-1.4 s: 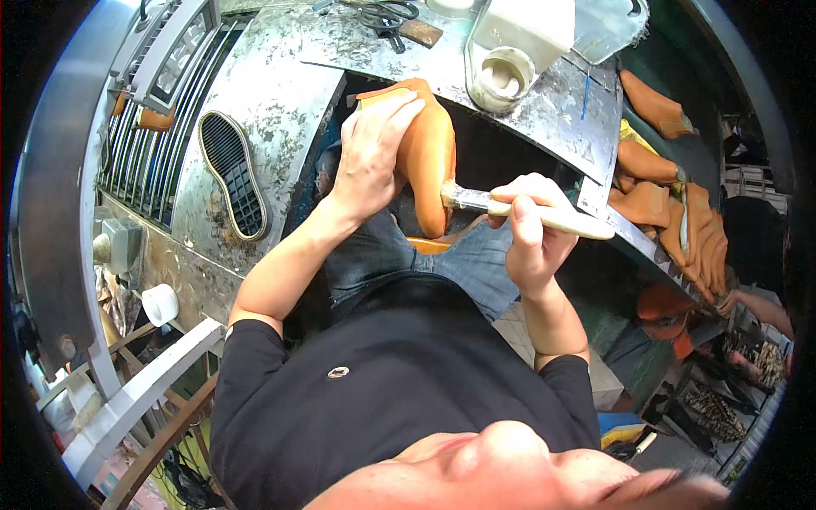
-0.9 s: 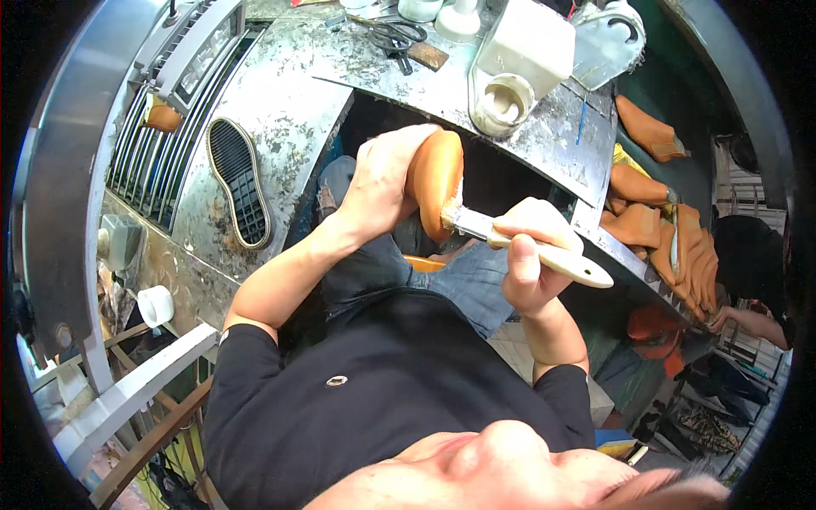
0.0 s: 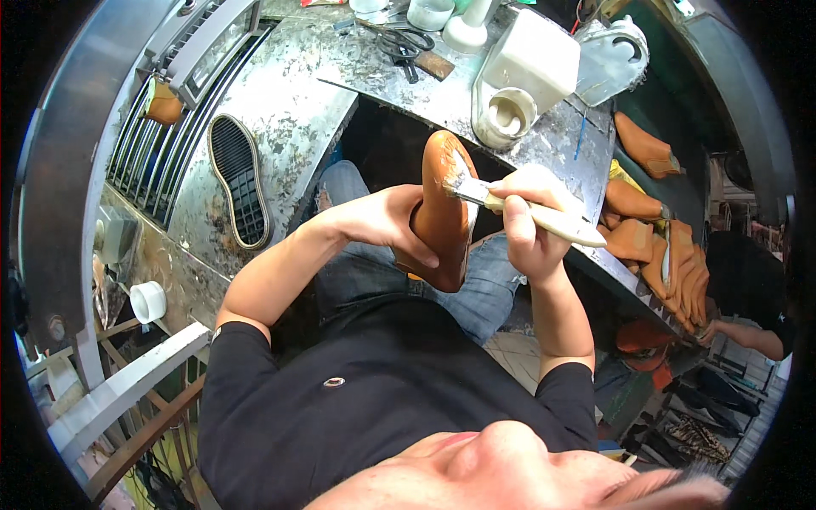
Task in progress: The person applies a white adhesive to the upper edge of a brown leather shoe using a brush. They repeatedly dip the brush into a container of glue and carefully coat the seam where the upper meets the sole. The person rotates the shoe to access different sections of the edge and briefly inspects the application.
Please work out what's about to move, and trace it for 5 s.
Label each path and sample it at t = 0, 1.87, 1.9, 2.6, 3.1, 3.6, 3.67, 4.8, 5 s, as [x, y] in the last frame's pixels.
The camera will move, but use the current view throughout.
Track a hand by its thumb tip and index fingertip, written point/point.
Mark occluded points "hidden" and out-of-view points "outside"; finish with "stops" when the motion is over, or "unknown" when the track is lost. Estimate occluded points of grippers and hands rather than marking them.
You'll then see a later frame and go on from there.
brown leather ankle boot: [444, 214] [430, 218] [429, 219] [419, 211] [416, 203] [419, 199] [419, 200] [373, 174] [384, 222]
glue brush with pale wooden handle: [523, 209] [529, 129] [527, 130] [504, 191] [493, 223] [496, 248] [497, 249] [555, 145] [536, 142]
left hand: [435, 270]/[460, 221] [439, 221]/[436, 172] [439, 220]/[437, 172] [417, 168]/[439, 169] [409, 153]/[433, 162] [402, 137]/[435, 154] [402, 137]/[436, 153] [383, 223]/[384, 171] [410, 237]/[406, 166]
right hand: [504, 194]/[495, 191] [520, 121]/[503, 124] [517, 119]/[500, 122] [487, 180]/[478, 183] [472, 214]/[466, 221] [466, 237]/[475, 254] [463, 238]/[475, 253] [547, 138]/[542, 130] [529, 138]/[526, 128]

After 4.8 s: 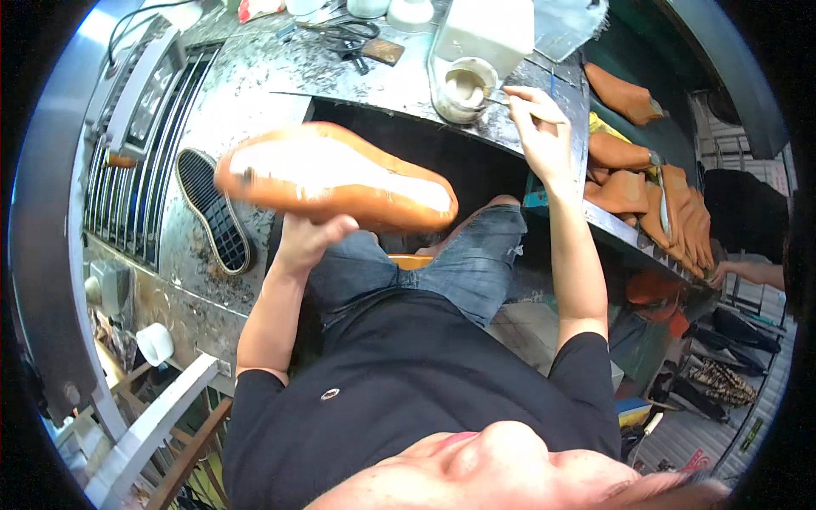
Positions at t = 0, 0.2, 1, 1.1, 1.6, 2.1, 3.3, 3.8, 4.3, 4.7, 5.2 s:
brown leather ankle boot: [334, 178] [353, 225] [386, 200] [385, 200] [384, 194] [380, 183] [371, 171] [384, 205] [379, 205] [374, 198] [309, 159]
glue brush with pale wooden handle: [523, 108] [502, 109] [508, 130] [504, 129] [478, 149] [482, 177] [534, 157] [478, 102] [473, 163] [467, 190] [482, 188]
left hand: [353, 226]/[346, 172] [381, 236]/[366, 163] [393, 239]/[377, 213] [396, 240]/[377, 211] [382, 214]/[379, 203] [378, 194]/[382, 174] [389, 188]/[373, 131] [398, 179]/[395, 156] [379, 153]/[404, 159] [367, 140]/[395, 154] [329, 119]/[304, 107]
right hand: [513, 103]/[506, 95] [494, 106]/[489, 97] [509, 119]/[491, 122] [498, 119]/[482, 122] [480, 136]/[460, 141] [476, 163]/[455, 165] [542, 144]/[512, 140] [462, 91]/[443, 95] [448, 153]/[441, 156] [442, 181]/[436, 185] [475, 180]/[455, 181]

